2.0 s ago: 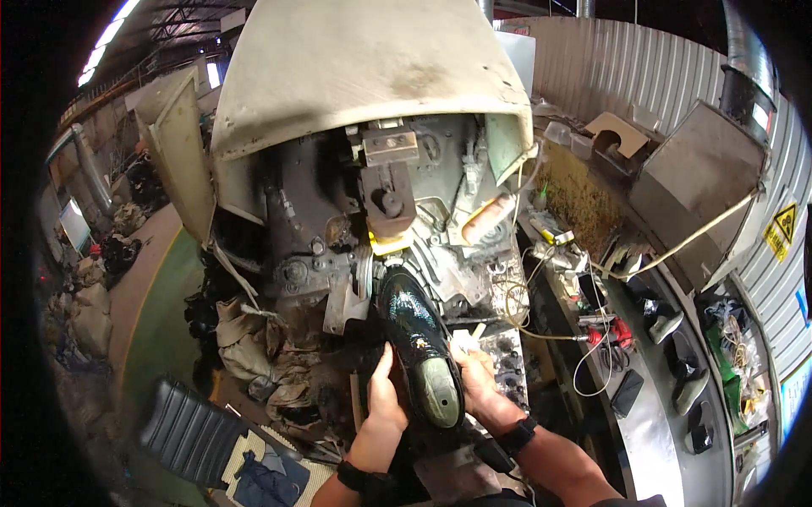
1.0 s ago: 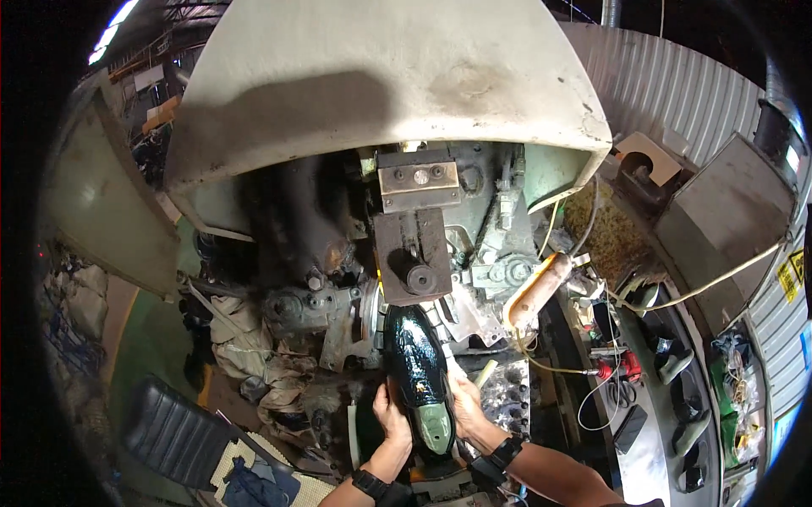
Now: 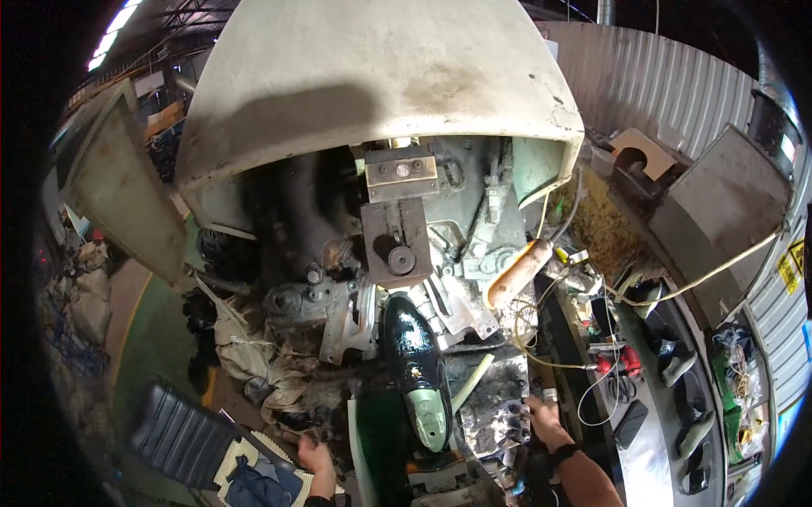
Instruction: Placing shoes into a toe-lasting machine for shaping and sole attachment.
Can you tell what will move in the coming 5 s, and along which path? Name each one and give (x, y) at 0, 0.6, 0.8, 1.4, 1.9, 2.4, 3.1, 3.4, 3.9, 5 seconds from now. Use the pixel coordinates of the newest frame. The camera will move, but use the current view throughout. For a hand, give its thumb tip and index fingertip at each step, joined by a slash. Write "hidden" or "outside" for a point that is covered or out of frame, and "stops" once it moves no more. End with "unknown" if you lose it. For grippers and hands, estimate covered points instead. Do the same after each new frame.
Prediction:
black patent shoe with white insole: hidden hidden hidden hidden (392, 496) outside hidden hidden hidden hidden
black patent shoe upper: (697, 474) (697, 474) (697, 474) (697, 474) (697, 474) (697, 474) (697, 474) (697, 474) (716, 489) outside
green shoe last: (695, 435) (695, 435) (695, 435) (695, 435) (695, 435) (695, 435) (695, 435) (695, 435) (695, 435) (637, 505)
left hand: (319, 442)/(306, 432) (340, 464)/(337, 455) (411, 466)/(403, 446) (427, 483)/(405, 470) (341, 472)/(356, 458) (559, 484)/(555, 455) (645, 502)/(649, 490) (630, 501)/(631, 492) (586, 471)/(586, 462) outside/(650, 488)
right hand: (525, 402)/(530, 396) (537, 446)/(537, 446) (550, 438)/(549, 439) (565, 425)/(563, 421) (475, 459)/(453, 447) (588, 456)/(604, 433) unknown

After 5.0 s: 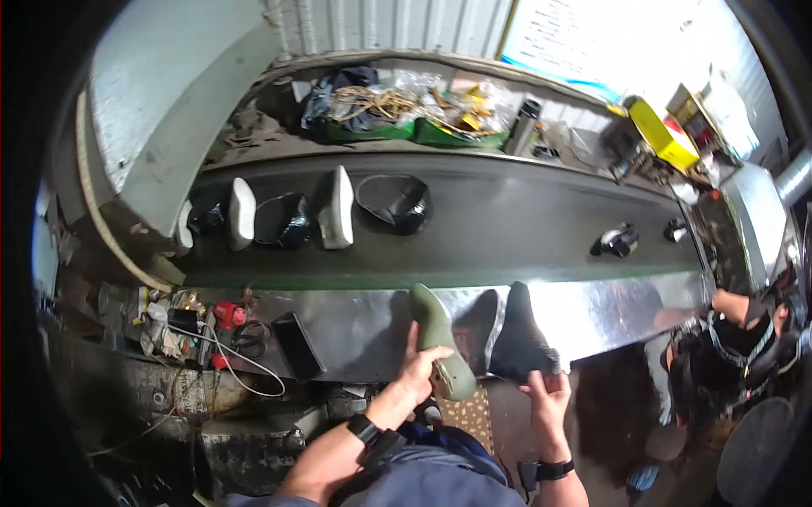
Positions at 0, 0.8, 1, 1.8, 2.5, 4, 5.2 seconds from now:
black patent shoe upper: (520, 337) (473, 355) (461, 349) (445, 345) (317, 458) outside outside
green shoe last: (439, 340) (422, 307) (421, 301) (464, 377) (387, 427) outside outside
left hand: (450, 352)/(420, 324) (437, 316)/(439, 319) (414, 310)/(417, 313) (435, 314)/(406, 301) (286, 377)/(265, 365) outside outside
right hand: (533, 373)/(539, 361) (467, 425)/(463, 407) (465, 420)/(460, 406) (455, 405)/(467, 368) (369, 392)/(362, 384) outside outside

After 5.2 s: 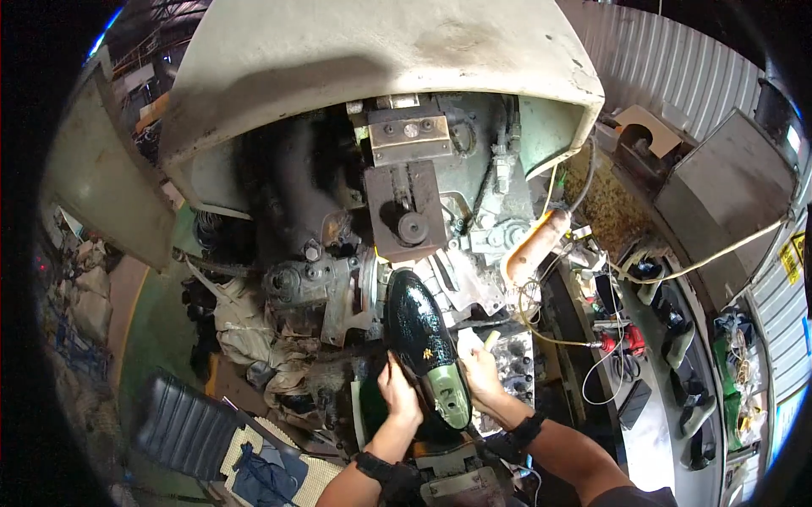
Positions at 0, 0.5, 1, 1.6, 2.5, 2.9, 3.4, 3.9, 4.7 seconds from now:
black patent shoe on green last: hidden hidden hidden (353, 503) outside outside hidden hidden hidden
black patent shoe upper: (699, 450) (699, 450) (699, 450) (699, 450) (699, 450) (699, 450) (714, 463) (708, 499) outside
green shoe last: (695, 417) (695, 417) (695, 417) (695, 417) (695, 417) (695, 417) (695, 417) (695, 417) (684, 475)
left hand: (386, 355)/(399, 355) (328, 426)/(316, 418) (406, 429)/(398, 421) (375, 476)/(359, 457) (600, 449)/(596, 446) (598, 481)/(606, 459) (557, 462)/(562, 450) (656, 454)/(661, 447) (661, 478)/(671, 484)
right hand: (457, 344)/(454, 343) (527, 382)/(531, 375) (543, 415)/(543, 409) (562, 398)/(566, 384) outside outside (692, 475)/(679, 498) outside outside

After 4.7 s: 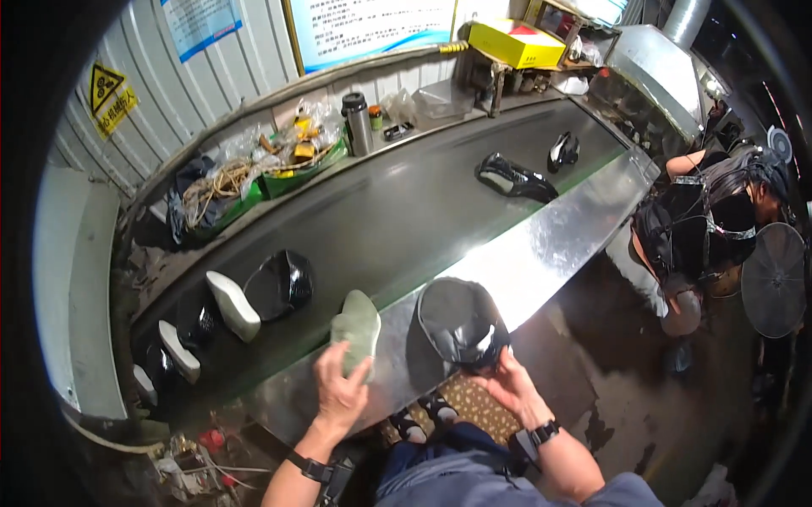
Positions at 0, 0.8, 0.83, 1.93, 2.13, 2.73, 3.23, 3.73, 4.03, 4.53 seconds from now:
black patent shoe upper: (462, 324) (366, 426) (363, 430) (393, 376) (387, 368) (397, 380) (351, 455) outside outside outside
green shoe last: (355, 332) (309, 387) (309, 387) (430, 403) (420, 395) (434, 403) (412, 478) outside outside outside
left hand: (358, 382)/(368, 363) (343, 401)/(372, 402) (337, 408)/(366, 413) (356, 335)/(356, 345) (349, 320)/(343, 330) (371, 343)/(352, 349) (301, 423)/(297, 434) unknown
right hand: (508, 349)/(488, 340) (413, 444)/(430, 424) (415, 457)/(429, 432) (448, 433)/(437, 423) (424, 420)/(437, 379) (446, 422)/(432, 382) (379, 413)/(377, 397) outside outside outside

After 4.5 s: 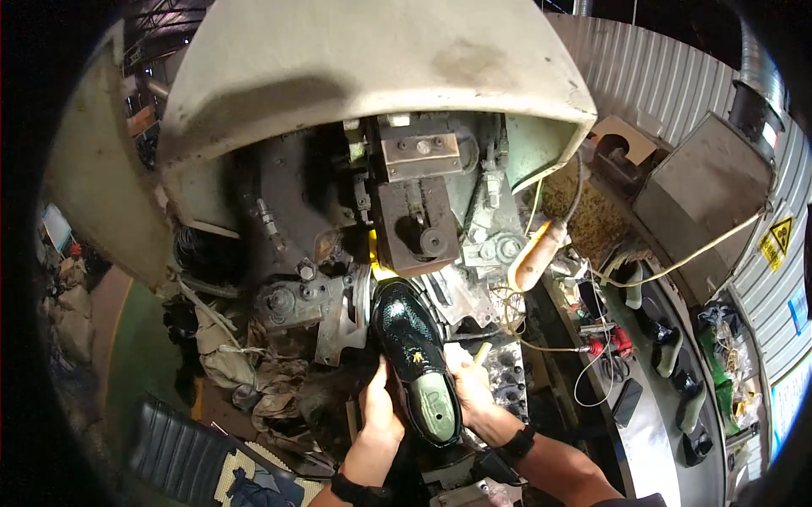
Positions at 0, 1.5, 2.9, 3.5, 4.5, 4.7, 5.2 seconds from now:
black patent shoe upper: (412, 345) (409, 352) (416, 338) (415, 329) (424, 326) stops
left hand: (381, 355)/(405, 348) (321, 433)/(312, 426) (381, 440)/(381, 432) (392, 373)/(422, 359) (450, 427)/(446, 415) (434, 433)/(436, 424) (275, 472)/(258, 440)
right hand: (445, 354)/(443, 352) (522, 377)/(531, 369) (454, 360)/(447, 345) (459, 358)/(435, 360) (502, 359)/(493, 361) (503, 358)/(493, 358) (451, 489)/(436, 467)

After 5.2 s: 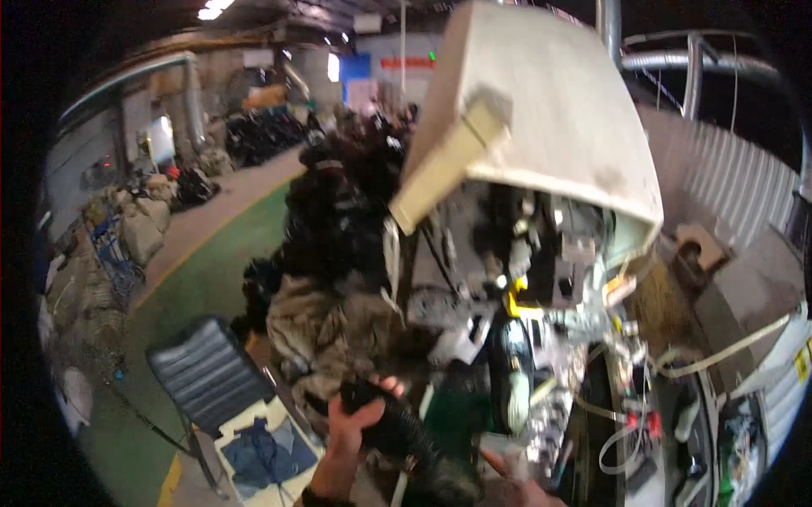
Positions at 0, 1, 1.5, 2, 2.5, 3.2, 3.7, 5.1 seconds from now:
black patent shoe upper: (400, 431) outside hidden hidden hidden hidden hidden hidden
green shoe last: (686, 483) (686, 483) (686, 483) (686, 483) hidden outside outside outside
left hand: (384, 405)/(378, 380) outside outside outside outside outside outside outside

